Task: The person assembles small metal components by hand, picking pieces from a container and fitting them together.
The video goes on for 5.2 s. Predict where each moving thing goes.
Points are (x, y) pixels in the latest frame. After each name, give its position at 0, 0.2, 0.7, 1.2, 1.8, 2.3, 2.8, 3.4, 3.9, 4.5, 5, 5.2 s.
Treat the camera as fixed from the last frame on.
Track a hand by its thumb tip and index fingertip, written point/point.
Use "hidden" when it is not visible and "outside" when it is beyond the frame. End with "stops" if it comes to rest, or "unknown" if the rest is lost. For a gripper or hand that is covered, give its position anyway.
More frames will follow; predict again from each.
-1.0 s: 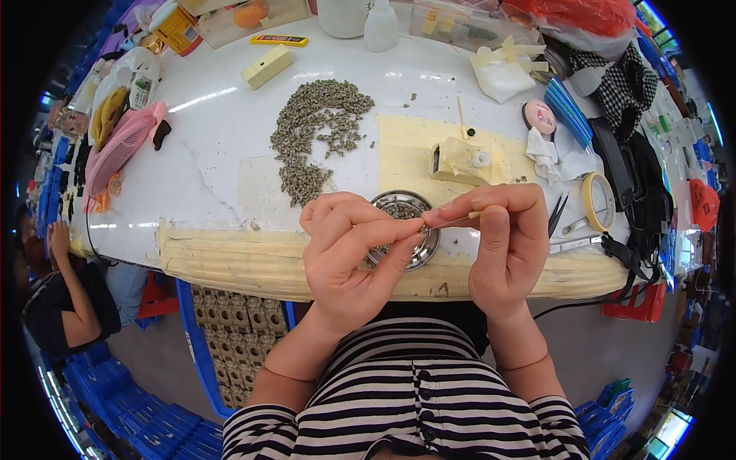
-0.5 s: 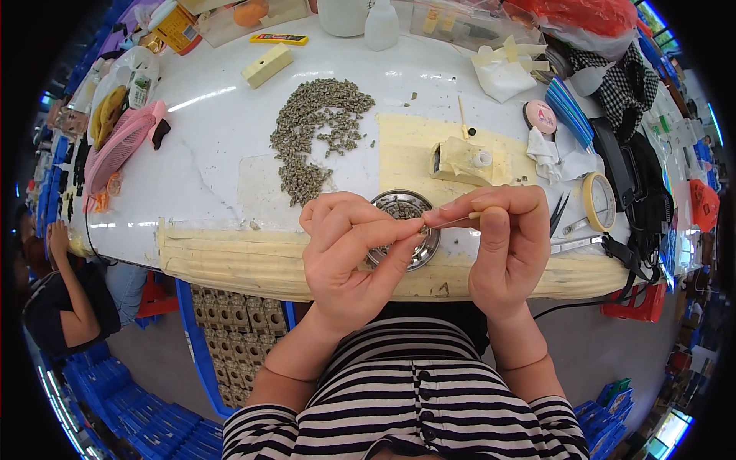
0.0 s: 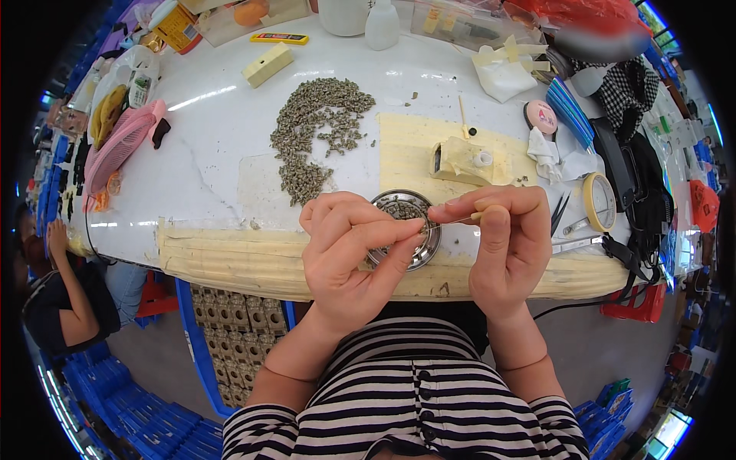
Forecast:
needle applicator with wooden handle: (473, 216) (472, 218) (473, 216) (522, 155) (491, 146) stops
small metal component: (423, 228) (423, 228) (424, 229) (421, 230) (426, 231) (424, 231) (434, 236) stops
right hand: (484, 211)/(480, 205) (479, 210)/(480, 204) (484, 208)/(481, 203) (520, 145)/(533, 153) (428, 232)/(427, 225) (426, 245)/(429, 228) (433, 242)/(430, 230) (432, 243)/(438, 227) (438, 237)/(442, 233) (436, 243)/(441, 231) (427, 248)/(432, 232) (431, 245)/(440, 232)

